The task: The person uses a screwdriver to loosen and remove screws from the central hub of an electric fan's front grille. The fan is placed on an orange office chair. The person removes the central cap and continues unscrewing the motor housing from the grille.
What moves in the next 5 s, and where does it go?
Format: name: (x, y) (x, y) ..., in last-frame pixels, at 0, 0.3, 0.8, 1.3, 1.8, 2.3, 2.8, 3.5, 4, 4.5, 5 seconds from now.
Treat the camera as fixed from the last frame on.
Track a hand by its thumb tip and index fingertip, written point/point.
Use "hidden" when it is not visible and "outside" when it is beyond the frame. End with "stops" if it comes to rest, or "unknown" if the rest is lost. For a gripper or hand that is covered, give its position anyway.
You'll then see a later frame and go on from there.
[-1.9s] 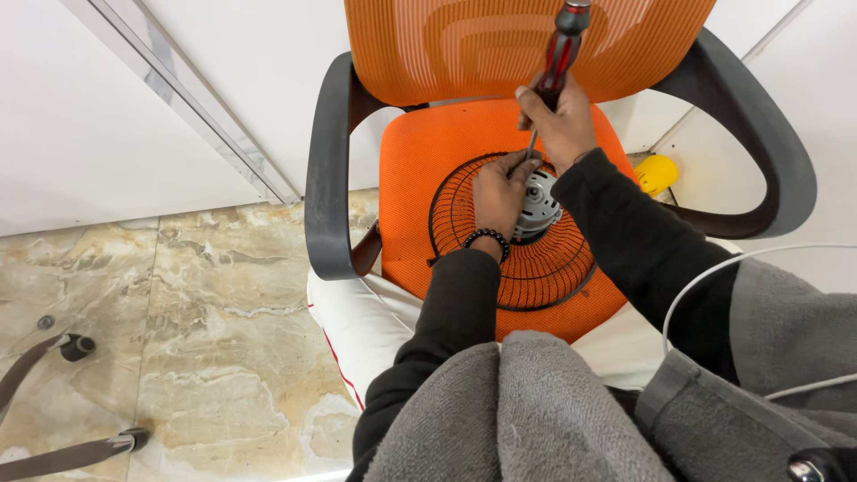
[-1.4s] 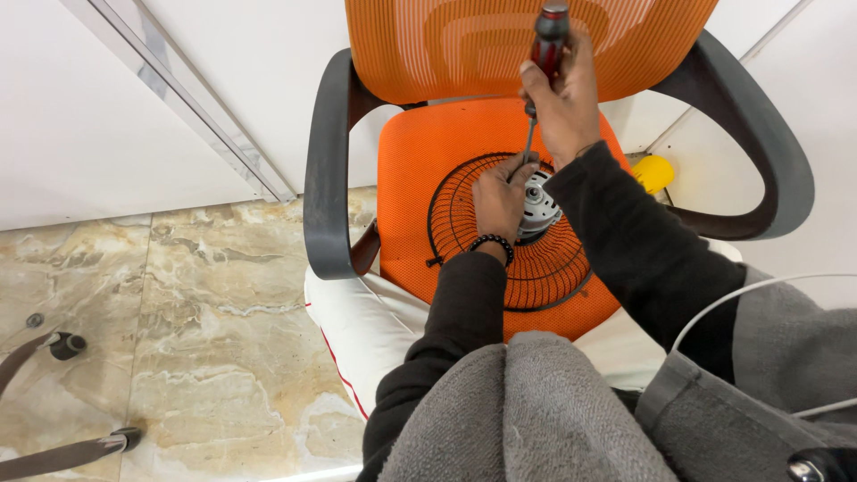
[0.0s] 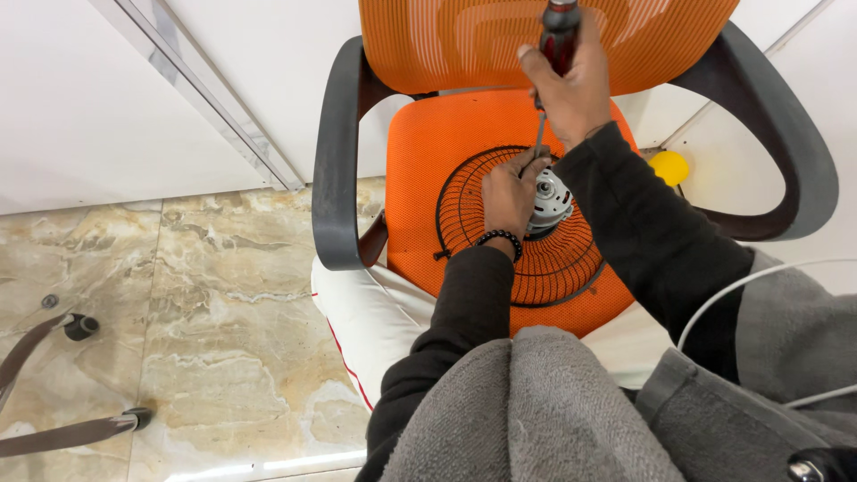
red and black screwdriver: (552, 70) (561, 71) (566, 67) (544, 82) (566, 68) (551, 76) (560, 66) (558, 62) (565, 73) (547, 70) (569, 75)
right hand: (524, 49)/(545, 27) (536, 36)/(537, 35) (547, 39)/(563, 19) (510, 72)/(516, 63) (547, 47)/(559, 21) (510, 71)/(514, 62) (538, 44)/(560, 19) (542, 39)/(556, 13) (543, 48)/(544, 46) (518, 58)/(539, 40) (549, 45)/(549, 47)

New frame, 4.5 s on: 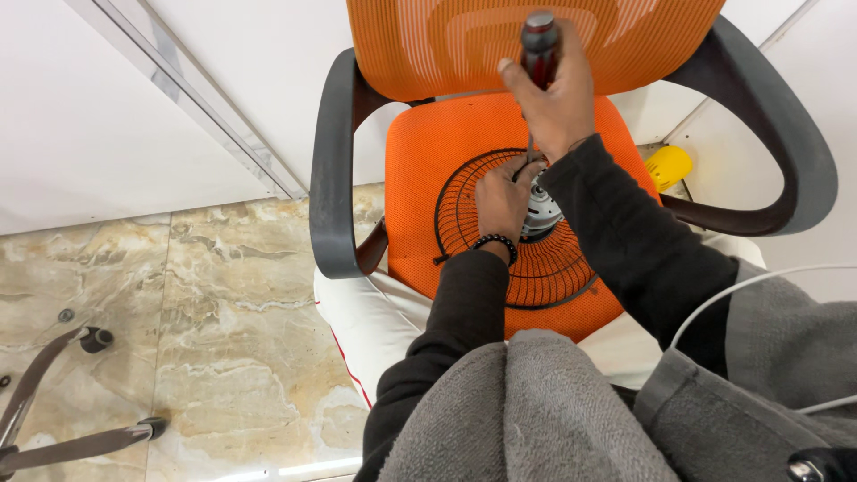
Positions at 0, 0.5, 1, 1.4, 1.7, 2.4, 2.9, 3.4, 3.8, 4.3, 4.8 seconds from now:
red and black screwdriver: (537, 78) (560, 81) (535, 74) (544, 72) (528, 76) (552, 73) (550, 71) (546, 75) (549, 74) (549, 74) (564, 74)
right hand: (509, 66)/(529, 49) (539, 53)/(540, 55) (514, 63)/(530, 52) (531, 64)/(554, 28) (505, 71)/(515, 48) (561, 44)/(555, 16) (558, 49)/(564, 22) (526, 69)/(543, 47) (539, 68)/(559, 32) (541, 70)/(568, 26) (553, 64)/(578, 34)

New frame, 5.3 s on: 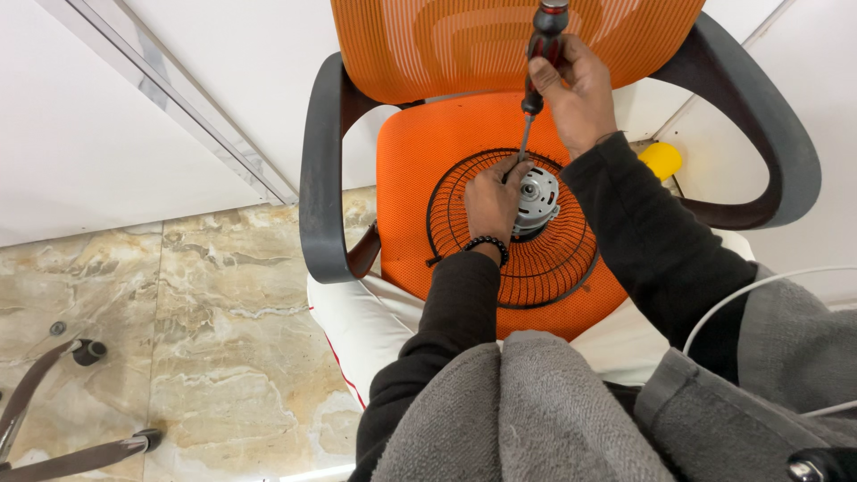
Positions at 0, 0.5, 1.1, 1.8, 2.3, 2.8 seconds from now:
right hand: (527, 59)/(533, 56) (551, 56)/(542, 41) (545, 60)/(545, 41) (544, 64)/(532, 59) (525, 85)/(532, 58) (514, 92)/(519, 73)

